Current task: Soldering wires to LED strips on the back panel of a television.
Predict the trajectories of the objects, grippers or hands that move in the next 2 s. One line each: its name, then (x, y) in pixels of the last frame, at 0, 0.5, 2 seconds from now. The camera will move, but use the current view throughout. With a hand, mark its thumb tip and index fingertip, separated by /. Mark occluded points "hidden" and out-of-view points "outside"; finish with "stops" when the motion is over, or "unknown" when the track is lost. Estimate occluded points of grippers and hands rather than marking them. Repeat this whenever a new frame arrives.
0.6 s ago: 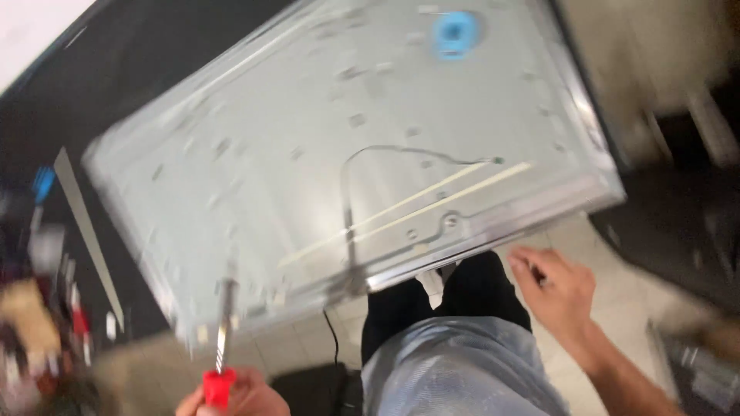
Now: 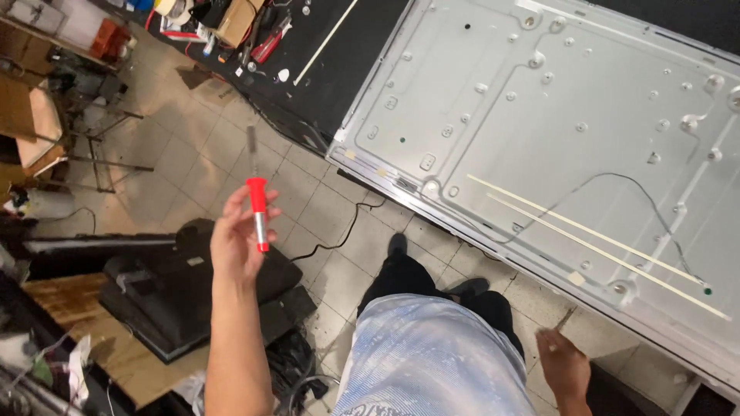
red-handled soldering iron: (256, 188) (272, 49) (508, 83)
left hand: (259, 210)/(256, 187) (288, 86)/(280, 77) (626, 242)/(634, 237)

